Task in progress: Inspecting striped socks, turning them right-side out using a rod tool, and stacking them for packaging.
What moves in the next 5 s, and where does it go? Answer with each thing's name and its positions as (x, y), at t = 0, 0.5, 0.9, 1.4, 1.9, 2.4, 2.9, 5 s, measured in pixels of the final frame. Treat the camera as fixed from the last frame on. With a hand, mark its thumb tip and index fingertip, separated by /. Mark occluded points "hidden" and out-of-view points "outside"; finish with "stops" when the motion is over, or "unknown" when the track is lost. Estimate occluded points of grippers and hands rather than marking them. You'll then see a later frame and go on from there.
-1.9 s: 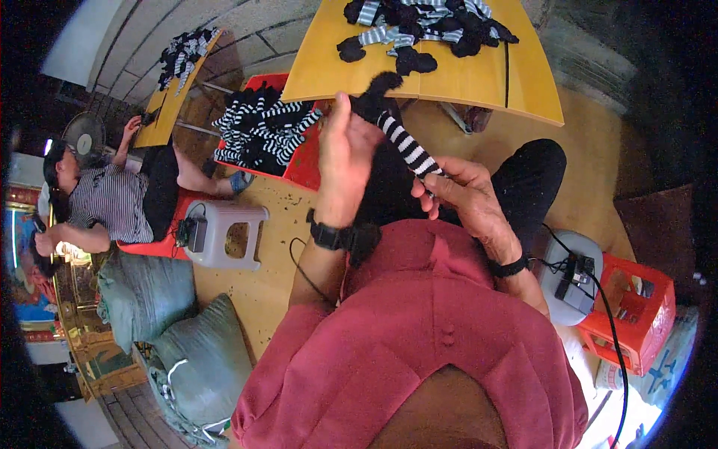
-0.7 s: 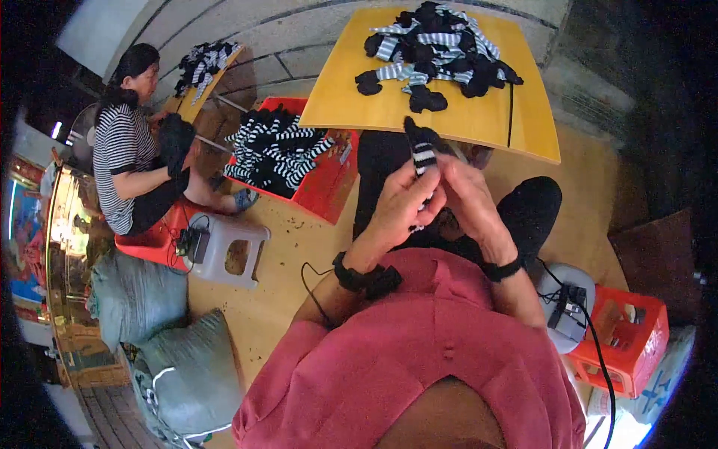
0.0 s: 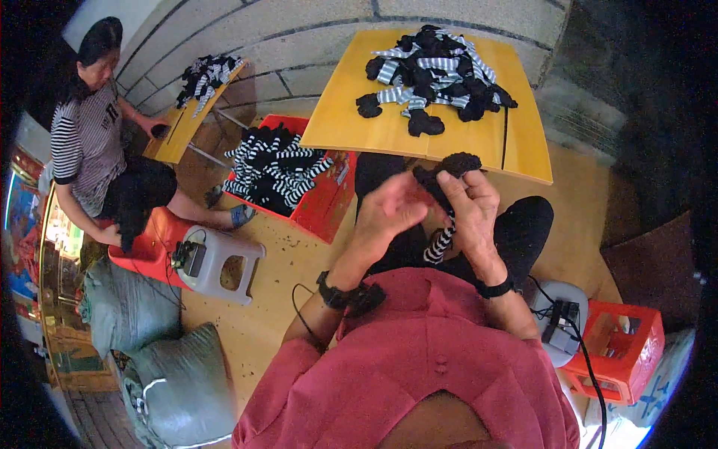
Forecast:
black-and-white striped sock: (445, 202) (446, 234) (447, 177) (385, 206) hidden hidden hidden hidden
black-and-white striped sock: (421, 114) (421, 114) (421, 114) (421, 114) (416, 114) (441, 114) (433, 193) hidden
left hand: (424, 206)/(426, 185) (417, 210)/(417, 207) (400, 214)/(402, 213) (373, 192)/(385, 199) (293, 172)/(300, 172) (404, 164)/(414, 165) (432, 195)/(438, 186) (450, 221)/(449, 223)
right hand: (445, 175)/(446, 186) (442, 221)/(440, 218) (442, 187)/(434, 181) (382, 206)/(378, 192) (424, 126)/(431, 119) (451, 123)/(446, 121) (453, 211)/(440, 214) (459, 214)/(455, 217)

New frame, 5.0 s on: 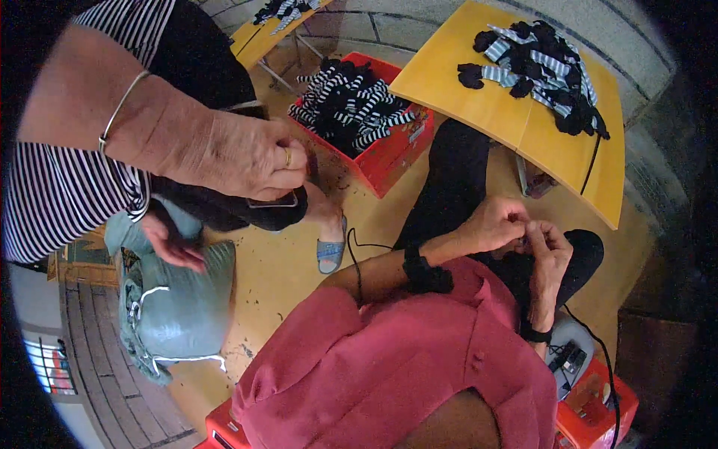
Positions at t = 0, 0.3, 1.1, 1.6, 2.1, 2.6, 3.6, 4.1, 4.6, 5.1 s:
black-and-white striped sock: hidden (528, 226) (527, 225) (536, 221) (539, 215) (553, 217) (558, 233) (548, 233) (551, 227) (550, 237)
left hand: (525, 227)/(522, 228) (527, 221)/(524, 226) (519, 217)/(512, 201) (524, 223)/(520, 211) (519, 220)/(520, 201) (526, 237)/(530, 212) (527, 236)/(527, 224) (521, 229)/(531, 202) (521, 239)/(532, 220) (525, 230)/(528, 217)
right hand: (537, 224)/(530, 225) (533, 227)/(529, 225) (529, 224)/(525, 224) (524, 229)/(522, 224) (520, 236)/(521, 235) (528, 238)/(530, 231) (535, 246)/(540, 240) (522, 249)/(527, 242) (531, 242)/(529, 235) (530, 246)/(527, 246)

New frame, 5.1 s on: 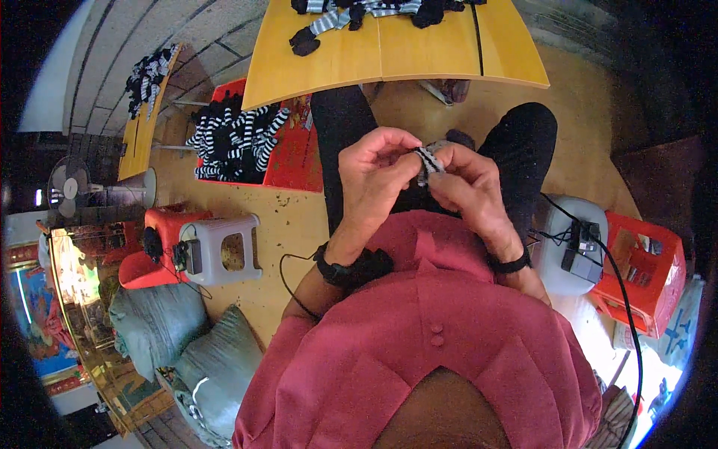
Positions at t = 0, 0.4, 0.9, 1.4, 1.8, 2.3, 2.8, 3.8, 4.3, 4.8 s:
black-and-white striped sock: (433, 158) (430, 139) (422, 146) (435, 157) (437, 156) (434, 158) (430, 166) (432, 159) (438, 157) (445, 158)
left hand: (421, 158)/(416, 143) (409, 156)/(392, 140) (412, 174)/(395, 154) (418, 161)/(399, 140) (423, 165)/(422, 149) (419, 170)/(420, 151) (418, 180)/(414, 158) (426, 179)/(417, 151) (422, 163)/(422, 152) (435, 186)/(425, 159)
right hand: (434, 173)/(432, 175) (438, 163)/(439, 158) (444, 157)/(442, 147) (449, 174)/(449, 166) (450, 174)/(449, 168) (451, 175)/(449, 166) (450, 166)/(448, 158) (462, 157)/(456, 154) (455, 161)/(451, 157) (469, 153)/(463, 151)

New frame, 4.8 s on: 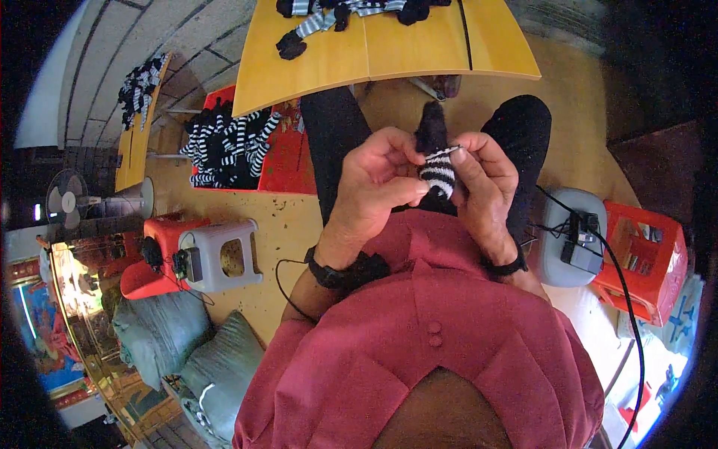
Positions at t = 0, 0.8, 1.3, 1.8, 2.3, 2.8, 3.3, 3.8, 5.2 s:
black-and-white striped sock: (435, 157) (454, 165) (439, 165) (455, 189) (426, 180) (450, 200) (423, 187) (432, 188) (433, 143)
left hand: (426, 186)/(414, 159) (432, 185)/(432, 173) (424, 171)/(416, 160) (445, 211)/(435, 191) (409, 167)/(404, 156) (430, 197)/(423, 165) (424, 158)/(410, 148) (425, 184)/(430, 168) (407, 139)/(409, 108)
right hand: (460, 151)/(453, 149) (458, 164)/(455, 155) (450, 161)/(449, 155) (462, 154)/(456, 147) (446, 181)/(444, 179) (450, 159)/(444, 154) (441, 172)/(440, 158) (448, 151)/(440, 156) (446, 143)/(436, 138)

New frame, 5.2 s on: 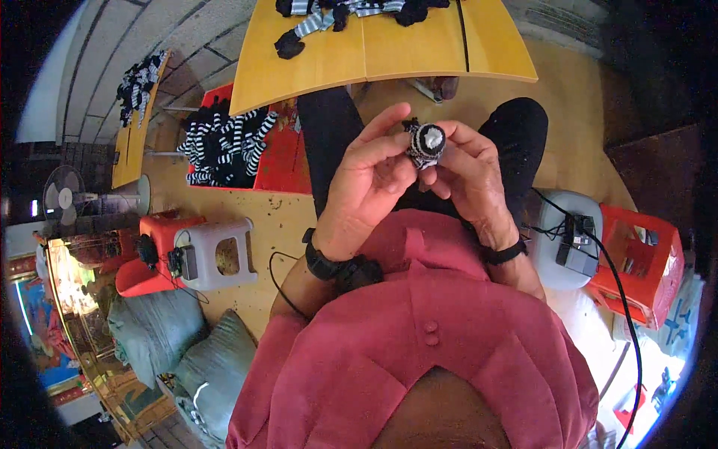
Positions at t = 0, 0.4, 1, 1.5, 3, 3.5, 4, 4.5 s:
black-and-white striped sock: (426, 144) (419, 120) (445, 118) (445, 115) (324, 100) (328, 99) (300, 131) (263, 167)
thin black rod tool: (463, 36) (463, 36) (463, 36) (463, 36) (465, 76) (402, 162) (395, 169) (411, 220)
left hand: (400, 140)/(402, 109) (399, 134)/(400, 104) (436, 173)/(406, 87) (410, 156)/(392, 114) (299, 86)/(313, 80) (294, 83)/(311, 70) (281, 74)/(302, 91) (285, 149)/(302, 135)
right hand: (439, 144)/(429, 139) (436, 139)/(434, 127) (428, 140)/(423, 122) (469, 103)/(432, 105) (488, 109)/(484, 92) (458, 209)/(447, 181) (438, 207)/(431, 191) (426, 229)/(425, 218)

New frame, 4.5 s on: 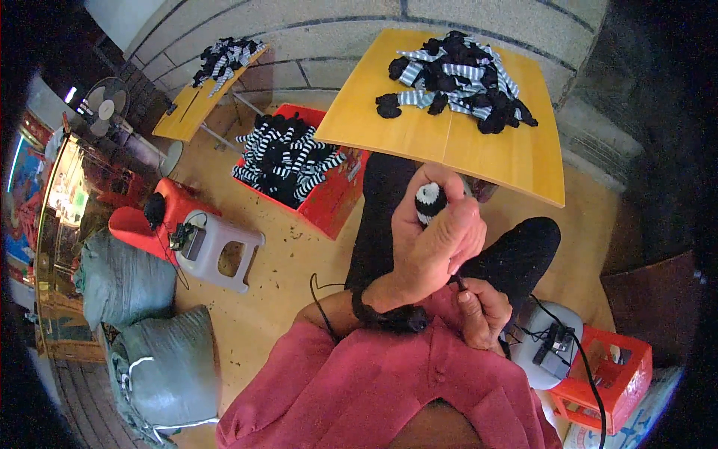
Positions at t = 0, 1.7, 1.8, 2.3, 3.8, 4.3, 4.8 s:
black-and-white striped sock: (431, 204) (467, 199) (468, 198) (441, 202) (466, 199) (486, 225) (472, 208)
left hand: (458, 202)/(460, 198) (505, 245)/(513, 222) (501, 239)/(510, 215) (428, 159)/(459, 146) (483, 188)/(502, 173) (456, 146)/(485, 135) (446, 121)/(470, 129)
right hand: (460, 293)/(461, 285) (472, 276)/(473, 272) (471, 274)/(473, 271) (468, 276)/(472, 268) (475, 264)/(490, 229) (486, 282)/(474, 249) (479, 280)/(470, 253)

